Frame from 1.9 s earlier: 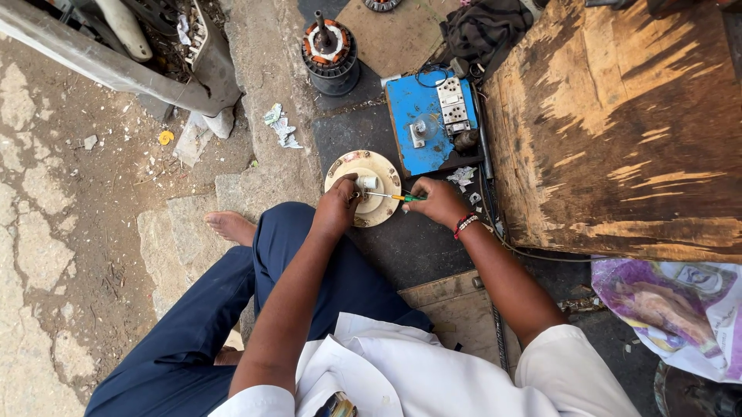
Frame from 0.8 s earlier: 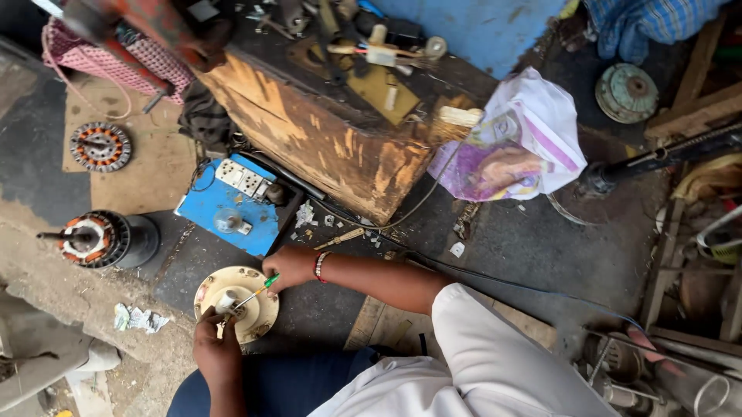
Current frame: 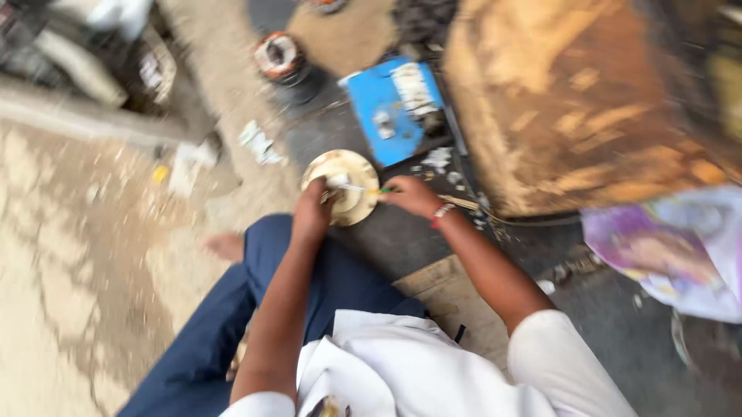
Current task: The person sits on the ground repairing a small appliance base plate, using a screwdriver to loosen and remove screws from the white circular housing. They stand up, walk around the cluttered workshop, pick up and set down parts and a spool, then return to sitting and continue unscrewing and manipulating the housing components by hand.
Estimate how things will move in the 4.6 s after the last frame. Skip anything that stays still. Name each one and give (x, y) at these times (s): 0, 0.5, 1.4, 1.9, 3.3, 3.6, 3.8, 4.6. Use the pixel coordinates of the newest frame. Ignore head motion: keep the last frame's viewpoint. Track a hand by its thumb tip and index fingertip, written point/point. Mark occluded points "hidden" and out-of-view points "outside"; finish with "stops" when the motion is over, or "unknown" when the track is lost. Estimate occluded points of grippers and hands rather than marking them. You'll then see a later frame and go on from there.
left hand: (333, 198)/(325, 181) (338, 200)/(331, 191) stops

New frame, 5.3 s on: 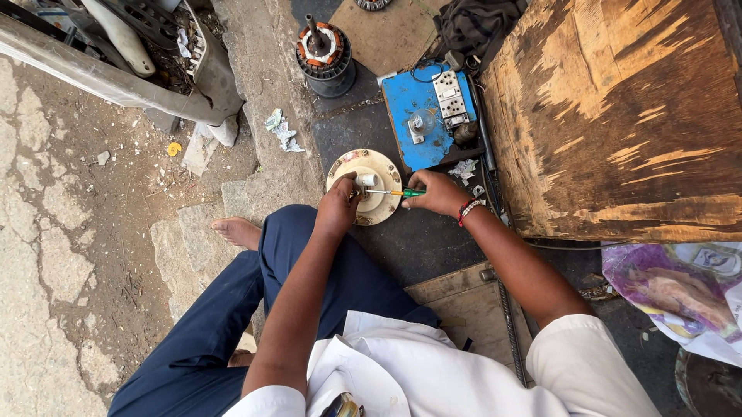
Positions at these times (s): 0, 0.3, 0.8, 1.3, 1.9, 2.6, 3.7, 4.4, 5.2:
green and yellow screwdriver: (397, 192) (397, 192) (396, 191) (396, 193) (397, 192) (396, 192) (396, 193) (395, 194) (448, 227)
right hand: (404, 202)/(411, 189) (406, 194)/(413, 192) (406, 195)/(413, 193) (407, 202)/(412, 191) (408, 202)/(413, 189) (404, 199)/(409, 193) (401, 192)/(406, 195) (400, 195)/(406, 201) (453, 235)/(459, 221)

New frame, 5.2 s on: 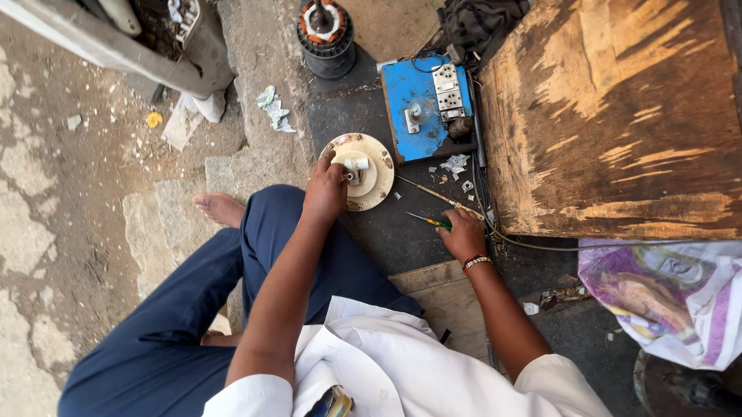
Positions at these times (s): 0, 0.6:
right hand: (439, 229)/(445, 215) (428, 212)/(435, 199)

